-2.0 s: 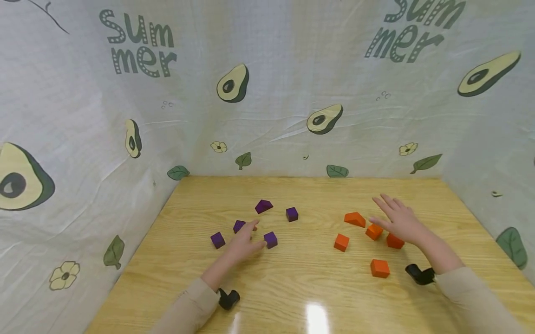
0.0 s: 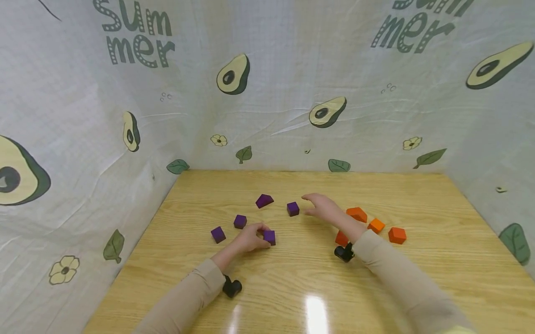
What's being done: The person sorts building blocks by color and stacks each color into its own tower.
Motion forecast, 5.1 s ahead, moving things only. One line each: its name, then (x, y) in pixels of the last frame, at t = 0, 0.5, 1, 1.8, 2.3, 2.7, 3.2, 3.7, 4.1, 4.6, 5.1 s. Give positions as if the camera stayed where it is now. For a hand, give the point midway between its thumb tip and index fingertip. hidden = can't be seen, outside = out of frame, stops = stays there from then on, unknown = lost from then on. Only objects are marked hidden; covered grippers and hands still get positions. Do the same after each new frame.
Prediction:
purple cube block: (293, 209) (293, 209) (291, 209) (290, 220) (285, 230) (282, 234) stops
right hand: (306, 206) (296, 206) (294, 208) (291, 221) (287, 232) (284, 238) stops

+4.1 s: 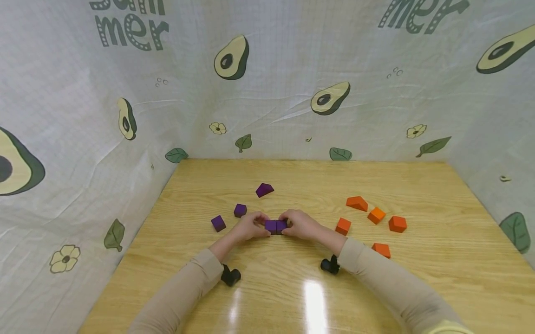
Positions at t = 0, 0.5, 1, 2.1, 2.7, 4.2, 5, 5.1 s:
purple cube block: (218, 223) (218, 223) (218, 223) hidden (219, 222) (244, 220) (266, 220) (267, 220)
left hand: (271, 230) (271, 230) (271, 230) (249, 216) (222, 220) (246, 223) (269, 223) (271, 223)

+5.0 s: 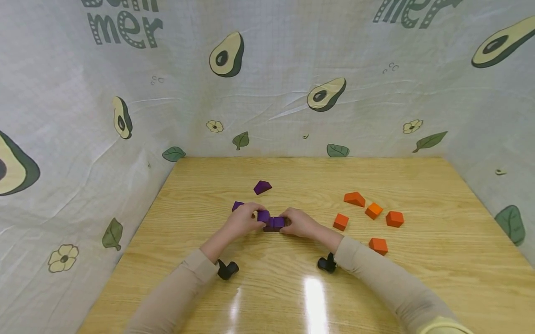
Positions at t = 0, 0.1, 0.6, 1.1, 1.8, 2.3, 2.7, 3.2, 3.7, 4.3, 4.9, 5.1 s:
purple cube block: (263, 217) (264, 217) (265, 218) (267, 217) (270, 217) (276, 217) stops
left hand: (267, 220) (268, 220) (270, 221) (271, 220) (274, 220) (280, 219) (281, 219) (283, 218) (283, 218) (282, 215) (241, 192) (234, 197)

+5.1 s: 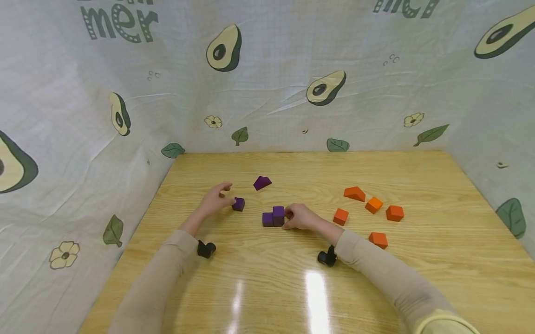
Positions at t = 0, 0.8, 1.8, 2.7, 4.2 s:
purple cube block: (238, 204) (237, 203) (258, 209) (267, 213) (267, 214)
left hand: (233, 193) (240, 206) (262, 213) (271, 217) (266, 221)

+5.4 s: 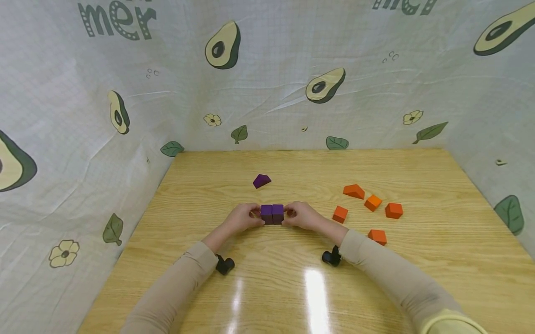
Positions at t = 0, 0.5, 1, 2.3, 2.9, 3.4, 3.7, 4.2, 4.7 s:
purple triangular block: (262, 180) (262, 180) (262, 180) (262, 180) (265, 178) (267, 190) (268, 195) (270, 203) (272, 207)
left hand: (265, 219) (262, 216) (255, 192) (262, 183) (263, 182) (264, 194) (266, 200) (269, 208) (269, 210)

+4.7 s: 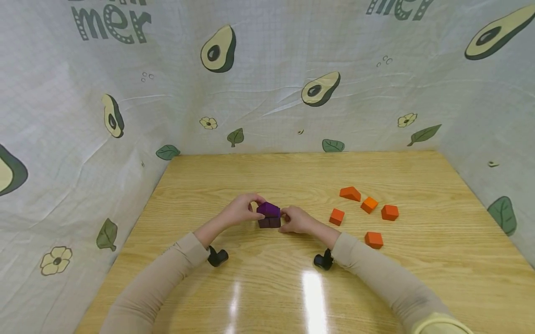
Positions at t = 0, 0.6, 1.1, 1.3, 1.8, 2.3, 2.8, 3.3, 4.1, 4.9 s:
left hand: (266, 213) (267, 214) (267, 214) (266, 214) (263, 213) (262, 216) (258, 209) (281, 200) (334, 213) (343, 221)
right hand: (279, 227) (279, 228) (279, 227) (279, 227) (279, 227) (280, 218) (309, 192) (360, 200) (374, 224) (376, 239)

